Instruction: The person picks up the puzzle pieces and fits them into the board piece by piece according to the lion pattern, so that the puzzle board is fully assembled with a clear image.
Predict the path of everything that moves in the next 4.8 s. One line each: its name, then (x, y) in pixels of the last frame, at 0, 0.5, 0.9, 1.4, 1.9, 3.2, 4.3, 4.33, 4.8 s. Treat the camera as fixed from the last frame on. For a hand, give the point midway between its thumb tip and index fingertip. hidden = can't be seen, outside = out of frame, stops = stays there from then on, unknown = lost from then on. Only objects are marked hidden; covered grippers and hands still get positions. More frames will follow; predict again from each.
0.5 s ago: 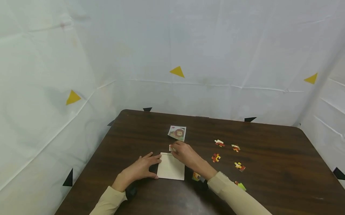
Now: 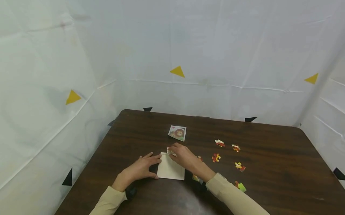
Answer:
white corner puzzle piece with pink mark: (170, 150) (168, 153) (167, 155) (164, 156) stops
right hand: (170, 151) (169, 153) (168, 155) (166, 157) stops

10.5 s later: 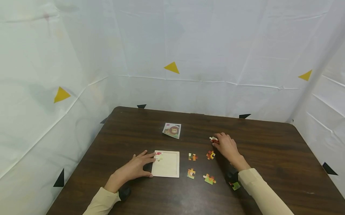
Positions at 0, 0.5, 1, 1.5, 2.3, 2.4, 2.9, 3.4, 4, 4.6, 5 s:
white and reddish-brown edge puzzle piece: (214, 140) (212, 140) (211, 140) (209, 139) (198, 140) (197, 140) (190, 142) (183, 144) (178, 147) (173, 150) (170, 152)
right hand: (213, 138) (212, 140) (211, 140) (209, 140) (199, 142) (198, 142) (192, 145) (185, 147) (180, 149) (176, 152) (173, 153)

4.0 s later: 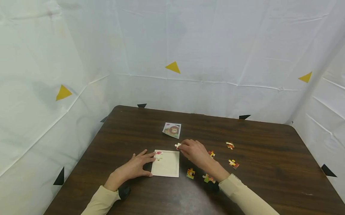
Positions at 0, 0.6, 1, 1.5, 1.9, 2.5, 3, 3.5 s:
white and reddish-brown edge puzzle piece: (178, 146) (173, 149) (170, 151) (166, 154) stops
right hand: (180, 148) (176, 151) (173, 153) (169, 155) (168, 156) (167, 156) (167, 156) (170, 153)

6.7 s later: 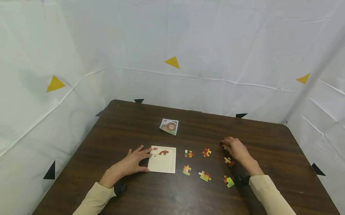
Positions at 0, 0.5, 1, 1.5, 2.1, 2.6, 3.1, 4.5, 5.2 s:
white and orange corner puzzle piece with green leaf: (223, 143) (222, 144) (220, 141) (214, 139) (204, 141) (199, 141) (189, 142) (171, 151) (169, 151)
right hand: (222, 143) (221, 143) (218, 143) (213, 141) (203, 142) (198, 143) (189, 145) (170, 152) (170, 152)

